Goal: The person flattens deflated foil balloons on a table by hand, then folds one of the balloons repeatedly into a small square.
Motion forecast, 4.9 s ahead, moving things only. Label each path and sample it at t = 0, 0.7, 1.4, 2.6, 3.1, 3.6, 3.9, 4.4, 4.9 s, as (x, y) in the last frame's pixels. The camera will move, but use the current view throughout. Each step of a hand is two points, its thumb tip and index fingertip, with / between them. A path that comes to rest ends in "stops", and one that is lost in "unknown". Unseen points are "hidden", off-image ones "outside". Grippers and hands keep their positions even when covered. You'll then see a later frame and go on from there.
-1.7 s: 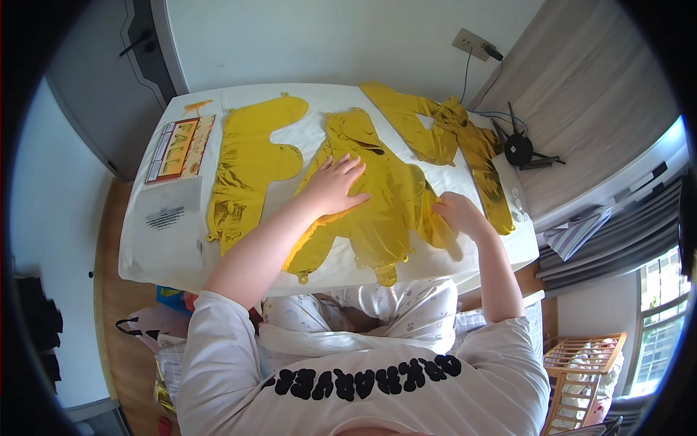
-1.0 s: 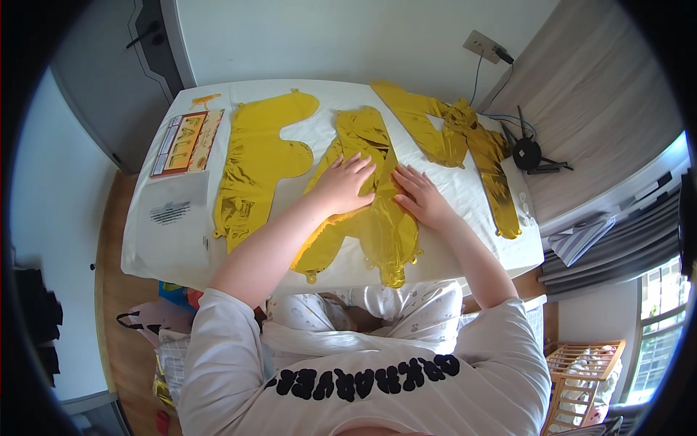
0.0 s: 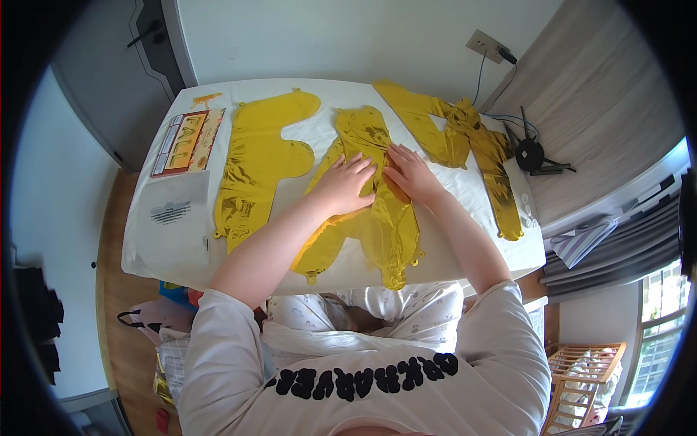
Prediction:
gold foil letter A balloon: (363, 202) (365, 203) (364, 202) (358, 194) (356, 192) (356, 191) (357, 191) (356, 194) (348, 196)
right hand: (386, 170)/(391, 146) (383, 171)/(391, 144) (375, 175)/(388, 146) (369, 172)/(382, 145) (370, 170)/(383, 145) (371, 153)/(380, 140) (373, 151)/(383, 135) (359, 169)/(378, 136) (359, 165)/(377, 134)

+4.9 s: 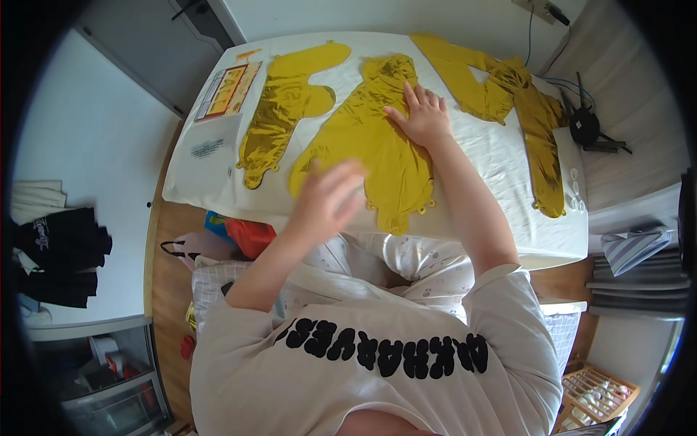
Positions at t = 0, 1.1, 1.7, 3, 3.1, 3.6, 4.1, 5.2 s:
gold foil letter A balloon: (376, 142) (399, 145) (394, 143) (398, 143) stops
left hand: (359, 203)/(360, 173) (409, 143)/(405, 111) (359, 130)/(362, 115) (378, 141)/(374, 118) (376, 136)/(371, 113) (375, 143)/(371, 115) (378, 173)/(377, 116) (376, 135)/(370, 105)

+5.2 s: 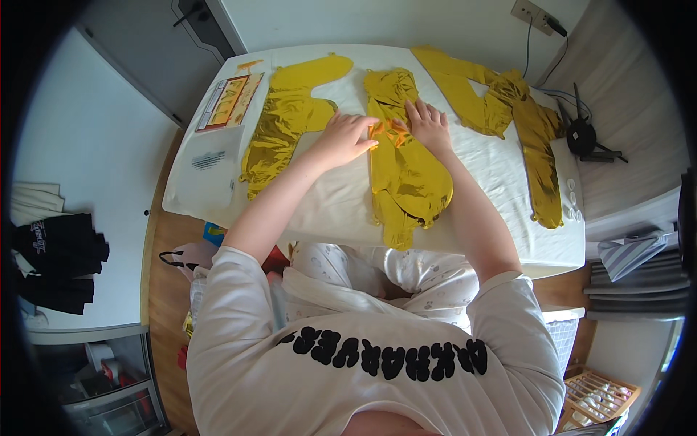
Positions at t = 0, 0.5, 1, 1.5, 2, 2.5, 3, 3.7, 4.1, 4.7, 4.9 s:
left hand: (379, 149)/(373, 119) (377, 148)/(373, 110) (379, 148)/(375, 109) (380, 148)/(378, 110) (378, 141)/(377, 110) (375, 137)/(374, 111) (375, 141)/(373, 109) (373, 141)/(372, 92) (392, 150)/(398, 112) (397, 155)/(402, 128) (400, 157)/(403, 128)
right hand: (393, 121)/(410, 99) (396, 122)/(411, 100) (421, 99)/(425, 93) (380, 181)/(378, 174) (380, 188)/(372, 173) (375, 193)/(367, 175) (374, 190)/(372, 174) (374, 201)/(371, 186) (376, 196)/(372, 186) (380, 191)/(372, 182) (379, 201)/(391, 199)

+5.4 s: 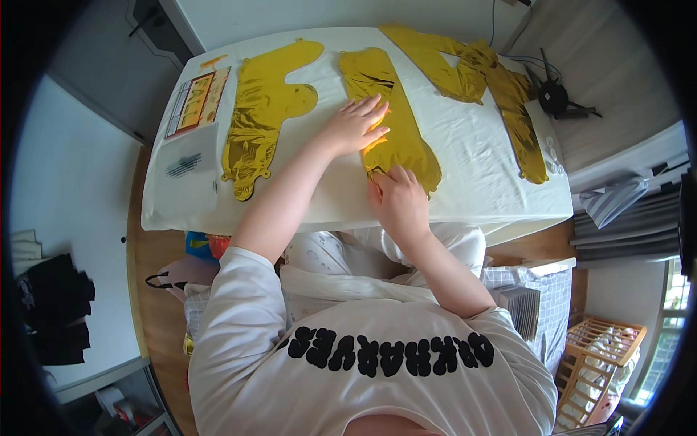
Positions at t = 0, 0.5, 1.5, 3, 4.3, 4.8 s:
right hand: (373, 186)/(378, 184) (369, 184)/(376, 188) (383, 179)/(387, 177) (378, 176)/(385, 175) (383, 181)/(378, 172) (384, 197)/(377, 190)

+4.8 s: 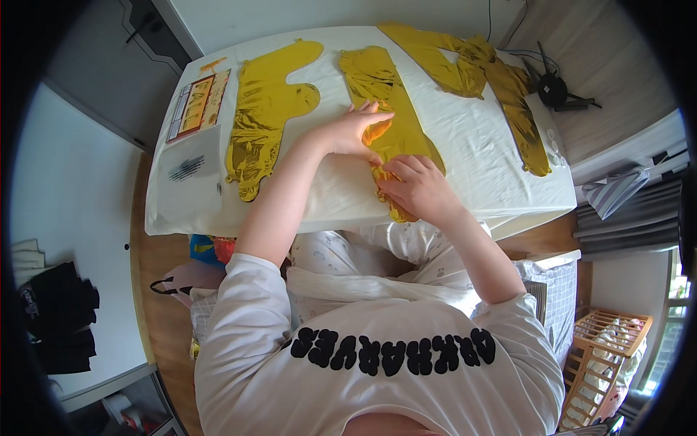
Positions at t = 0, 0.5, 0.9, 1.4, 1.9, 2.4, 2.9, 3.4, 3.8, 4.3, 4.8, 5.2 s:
left hand: (376, 164)/(391, 113) (374, 161)/(391, 113) (373, 160)/(391, 111) (367, 128)/(364, 86) (355, 113)/(342, 77) (351, 113)/(340, 73) (349, 113)/(343, 76) (367, 118)/(360, 83) (378, 138)/(375, 108) (388, 146)/(381, 107) unknown
right hand: (390, 193)/(382, 186) (382, 188)/(381, 181) (381, 186)/(379, 169) (379, 189)/(375, 170) stops

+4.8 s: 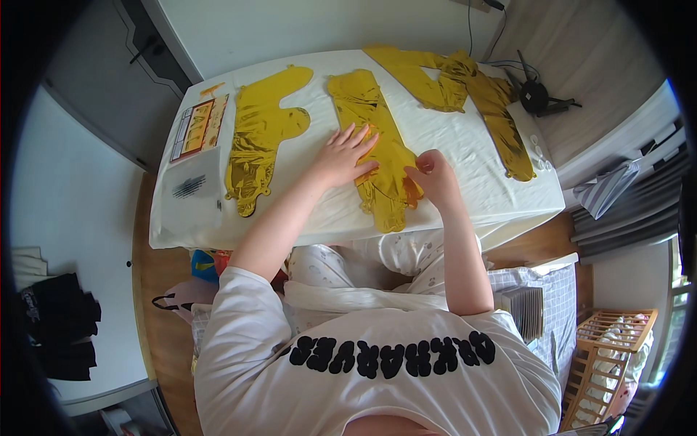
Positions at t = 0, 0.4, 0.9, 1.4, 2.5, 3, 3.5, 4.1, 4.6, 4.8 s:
right hand: (409, 172)/(420, 161) (401, 181)/(405, 158) (399, 183)/(392, 173) (393, 179)/(386, 171) (390, 178)/(380, 168) (386, 190)/(381, 171) (397, 175)/(393, 167) (414, 200)/(403, 192) (418, 214)/(413, 211) (407, 182)/(401, 179)

